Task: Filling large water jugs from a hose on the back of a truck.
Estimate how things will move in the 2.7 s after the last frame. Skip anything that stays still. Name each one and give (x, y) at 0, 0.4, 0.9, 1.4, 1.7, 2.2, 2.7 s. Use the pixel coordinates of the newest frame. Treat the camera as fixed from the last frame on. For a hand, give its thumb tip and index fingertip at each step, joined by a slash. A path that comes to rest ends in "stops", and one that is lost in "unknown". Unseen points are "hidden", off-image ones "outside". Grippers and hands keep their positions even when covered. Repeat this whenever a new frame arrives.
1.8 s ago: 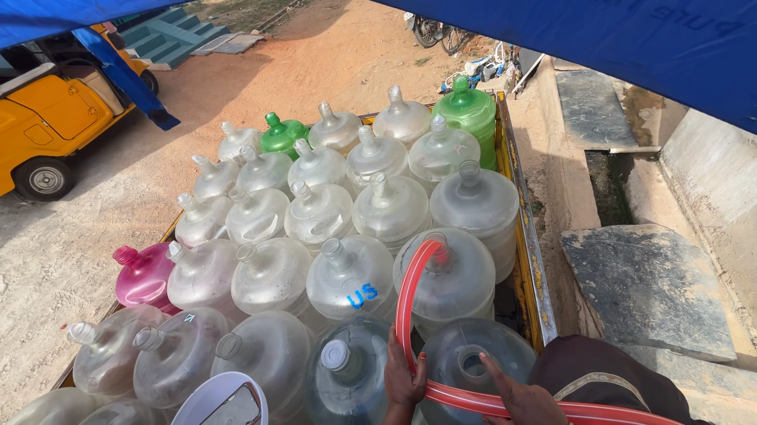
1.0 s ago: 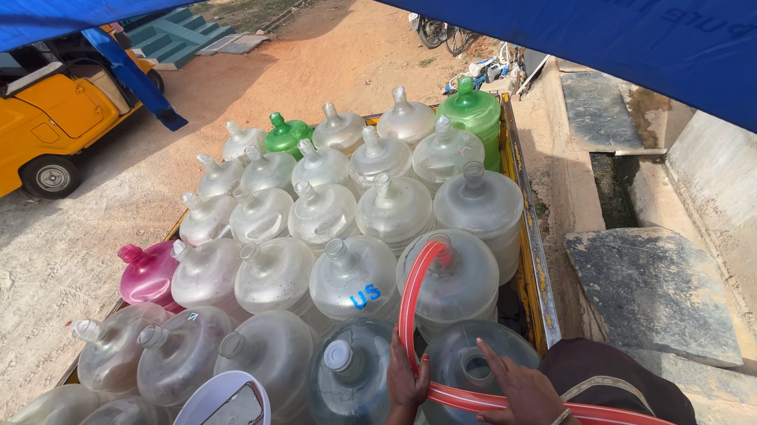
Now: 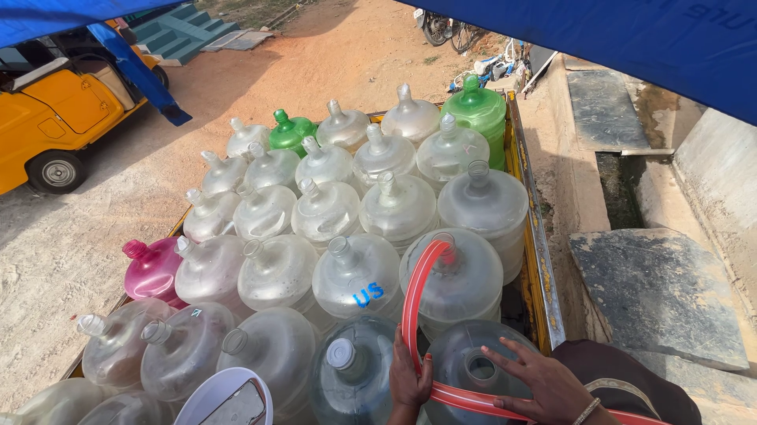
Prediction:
right hand: (495, 403)/(482, 346) (446, 409)/(452, 348) (455, 388)/(466, 389) (460, 395)/(468, 392) (456, 400)/(467, 392) (451, 416)/(461, 391) (453, 398)/(465, 391)

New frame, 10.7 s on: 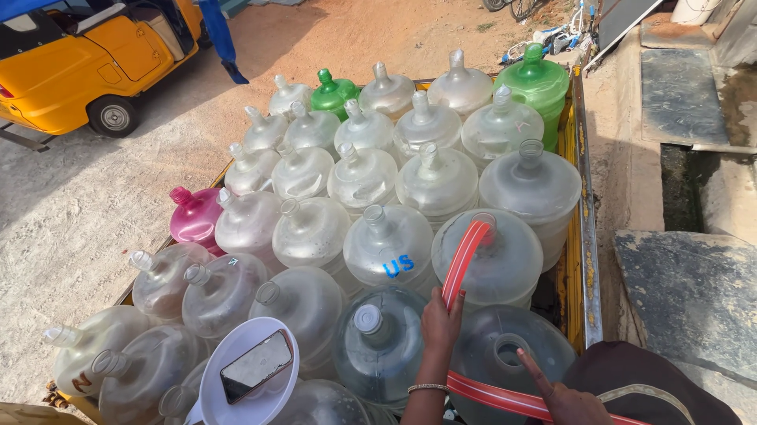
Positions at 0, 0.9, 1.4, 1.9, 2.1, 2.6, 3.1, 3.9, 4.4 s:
red hose with white stripes: (451, 290) (451, 291) (442, 333) (442, 330) (440, 335) (452, 277) (446, 292) (434, 307) (434, 305)
right hand: (534, 408)/(529, 348) (534, 406)/(531, 347) (539, 405)/(534, 356) (554, 421)/(539, 353) (551, 416)/(541, 355) stops

